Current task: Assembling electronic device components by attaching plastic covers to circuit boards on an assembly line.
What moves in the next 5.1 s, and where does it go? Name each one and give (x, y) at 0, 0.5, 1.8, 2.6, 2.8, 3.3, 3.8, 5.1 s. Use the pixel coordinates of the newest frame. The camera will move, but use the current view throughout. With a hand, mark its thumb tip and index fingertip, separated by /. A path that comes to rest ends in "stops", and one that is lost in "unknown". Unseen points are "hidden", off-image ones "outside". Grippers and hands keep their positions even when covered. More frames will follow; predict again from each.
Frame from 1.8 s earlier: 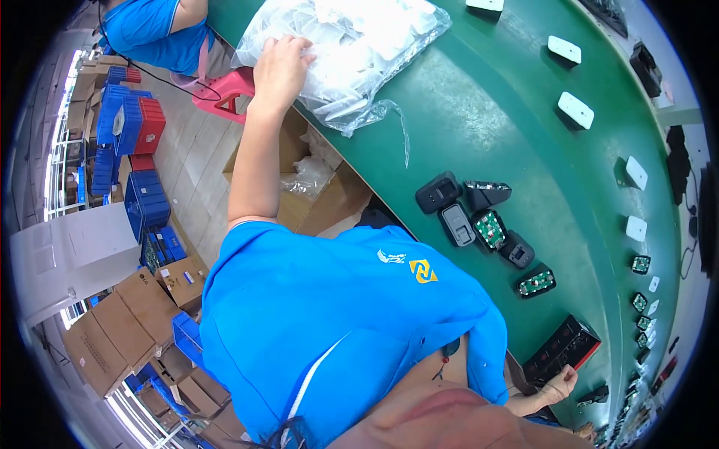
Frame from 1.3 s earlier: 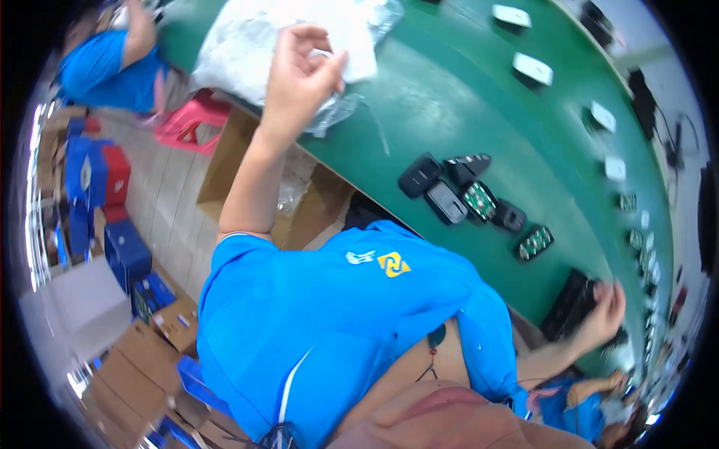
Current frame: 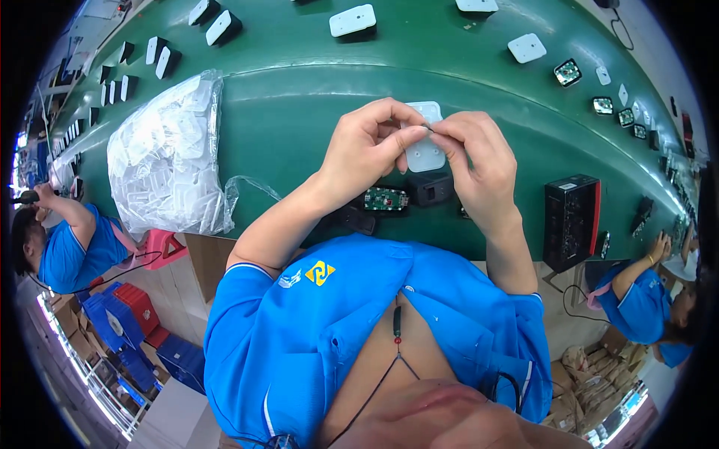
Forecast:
translucent white plastic cover: (425, 139) (409, 111) (435, 121) (439, 109) (441, 112) hidden hidden (389, 26)
black housing with circuit board: (567, 72) (567, 72) (567, 72) (546, 80) (529, 125) (442, 118) (432, 117) hidden
small black button: (428, 127) (411, 114) (422, 119) (430, 108) (442, 112) hidden hidden hidden
left hand: (415, 140)/(420, 127) (405, 129)/(401, 99) (410, 119)/(410, 114) (419, 108)/(429, 85) (426, 114)/(444, 93) (402, 109)/(437, 94) (396, 120)/(431, 105) (379, 28)/(366, 32)
right hand: (438, 140)/(439, 131) (424, 131)/(429, 125) (429, 130)/(442, 118) (551, 75)/(557, 69) (531, 128)/(541, 113) (457, 132)/(455, 105) (446, 131)/(440, 107) (573, 219)/(577, 221)

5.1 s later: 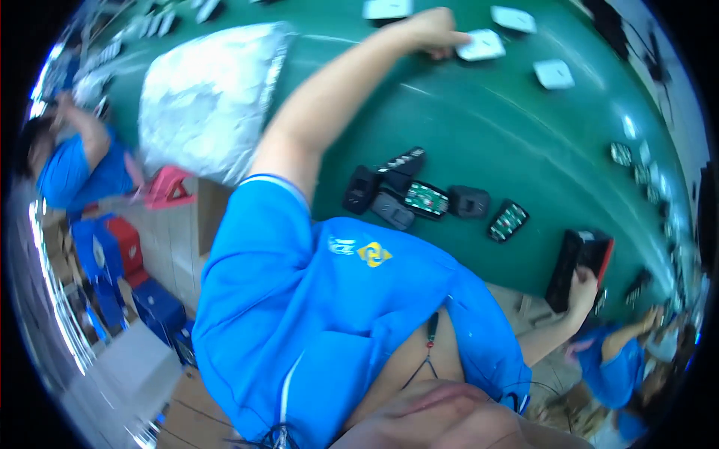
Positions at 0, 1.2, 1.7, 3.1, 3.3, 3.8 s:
translucent white plastic cover: hidden (195, 100) (505, 149) (505, 135) (507, 142) (505, 155)
small black button: hidden hidden (519, 145) (501, 139) (506, 146) (497, 151)
left hand: (467, 43)/(453, 42) (191, 100)/(182, 85) (494, 139)/(515, 133) (492, 142)/(495, 129) (495, 145)/(495, 136) (490, 147)/(493, 146)
right hand: (578, 278)/(581, 281) (602, 239)/(608, 225) (529, 147)/(535, 133) (502, 154)/(508, 154) (519, 152)/(530, 148) (500, 164)/(511, 155)

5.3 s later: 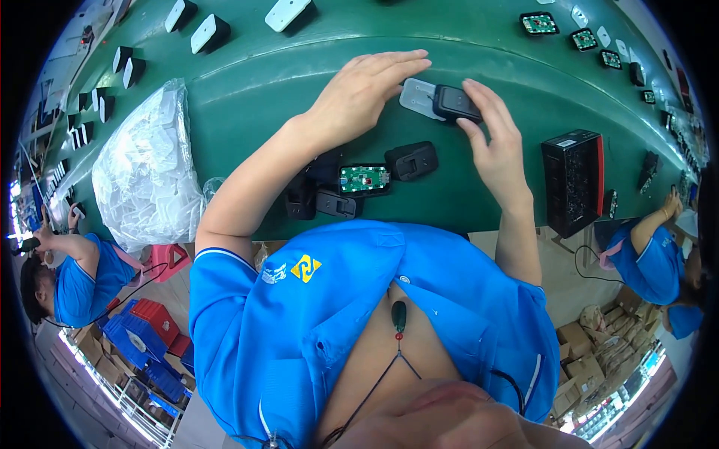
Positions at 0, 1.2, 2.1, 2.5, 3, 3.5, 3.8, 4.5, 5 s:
translucent white plastic cover: (420, 98) hidden (454, 15) (441, 2) (385, 3) stops
translucent white plastic cover: hidden hidden hidden hidden hidden hidden hidden (369, 131) (372, 110)
black housing with circuit board: (456, 103) (436, 93) (447, 33) (437, 18) hidden hidden hidden hidden hidden
small black button: hidden hidden hidden hidden hidden hidden hidden (385, 94) (404, 80)
left hand: (397, 93)/(428, 68) (405, 110)/(425, 79) (454, 29)/(438, 30) (436, 9)/(422, 15) (388, 28)/(361, 6) (142, 196)/(136, 199) (147, 190)/(142, 192) (359, 103)/(370, 85) (373, 86)/(371, 60)
right hand: (465, 118)/(470, 88) (443, 105)/(437, 74) (559, 61)/(559, 51) (573, 179)/(577, 177) (582, 170)/(582, 170) (581, 165)/(581, 164) (594, 173)/(593, 169) (401, 93)/(398, 69) (410, 88)/(411, 80)

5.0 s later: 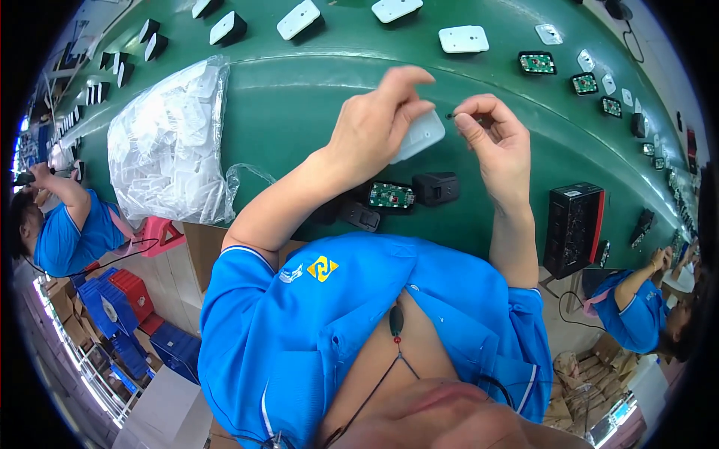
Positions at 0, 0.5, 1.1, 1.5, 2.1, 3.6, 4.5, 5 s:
translucent white plastic cover: (418, 135) (427, 122) (426, 110) (422, 117) (436, 117) (382, 106) hidden hidden
black housing with circuit board: (436, 187) (436, 187) (436, 187) (436, 187) (436, 187) (464, 152) (396, 109) (401, 108)
small black button: (451, 114) (442, 107) (418, 120) (426, 118) (427, 118) (386, 106) hidden hidden
left hand: (422, 114)/(427, 90) (421, 137)/(428, 103) (413, 130)/(419, 109) (410, 128)/(416, 110) (410, 121)/(418, 107) (369, 119)/(381, 92) (357, 116)/(384, 99) (378, 114)/(390, 92)
right hand: (454, 123)/(456, 116) (448, 115)/(452, 109) (424, 128)/(431, 123) (439, 117)/(451, 107) (429, 132)/(445, 122) (485, 158)/(476, 133) (409, 120)/(396, 93) (413, 107)/(398, 81)

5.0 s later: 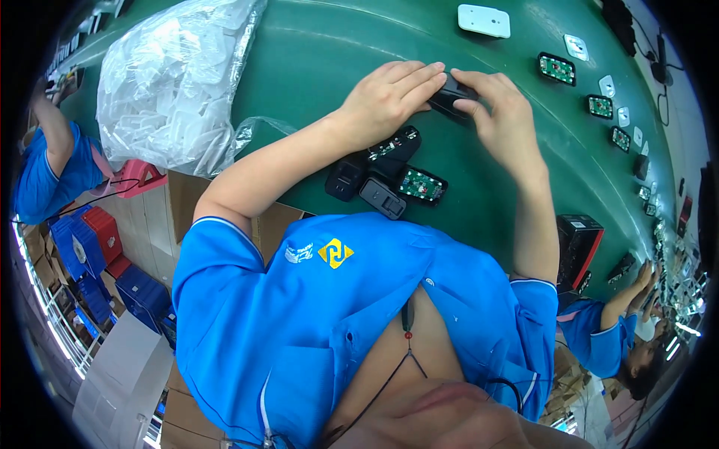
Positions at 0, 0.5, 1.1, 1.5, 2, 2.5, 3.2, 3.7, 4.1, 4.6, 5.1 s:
translucent white plastic cover: hidden hidden hidden hidden hidden hidden (99, 113) (454, 110) (480, 123) (488, 115) (480, 117)
black housing with circuit board: (452, 98) hidden hidden hidden outside outside hidden hidden hidden hidden hidden
small black button: hidden hidden hidden hidden hidden hidden (528, 137) (488, 127) (487, 128) (476, 119) (473, 122)
left hand: (428, 97)/(450, 79) outside (550, 3)/outside outside (152, 96)/(145, 103) (162, 82)/(150, 78) (96, 115)/(87, 114) (423, 99)/(447, 98) (464, 122)/(483, 124) (459, 129)/(475, 107) (461, 128)/(471, 115)
right hand: (466, 102)/(460, 71) (535, 80)/(528, 63) (582, 263)/(584, 263) (572, 248)/(572, 252) (600, 241)/(597, 238) (600, 202)/(602, 198) (531, 145)/(531, 136) (493, 138)/(494, 134) (487, 138)/(488, 134) (482, 135)/(487, 136) (476, 133)/(481, 138)

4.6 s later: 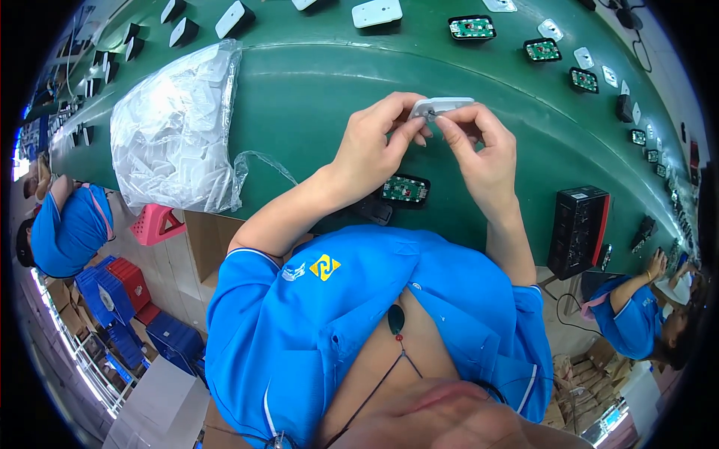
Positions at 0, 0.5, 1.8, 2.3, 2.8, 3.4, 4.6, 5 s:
translucent white plastic cover: (442, 107) (435, 110) (436, 109) (399, 92) (412, 94) hidden (422, 19) (411, 10)
black housing with circuit board: (472, 27) (472, 27) (472, 27) (442, 15) (485, 105) (401, 95) (416, 35) (417, 25)
small black button: (431, 113) (429, 117) (427, 107) (421, 100) (416, 94) hidden hidden hidden
left hand: (419, 128)/(428, 103) (420, 125)/(425, 111) (409, 106)/(412, 101) (397, 73)/(389, 53) (397, 102)/(406, 82) (374, 95)/(396, 73) (409, 18)/(402, 20) outside
right hand: (440, 127)/(445, 126) (435, 126)/(441, 130) (434, 119)/(443, 112) (445, 23)/(447, 5) (485, 114)/(489, 94) (422, 106)/(419, 77) (613, 135)/(610, 121) (598, 201)/(602, 196)

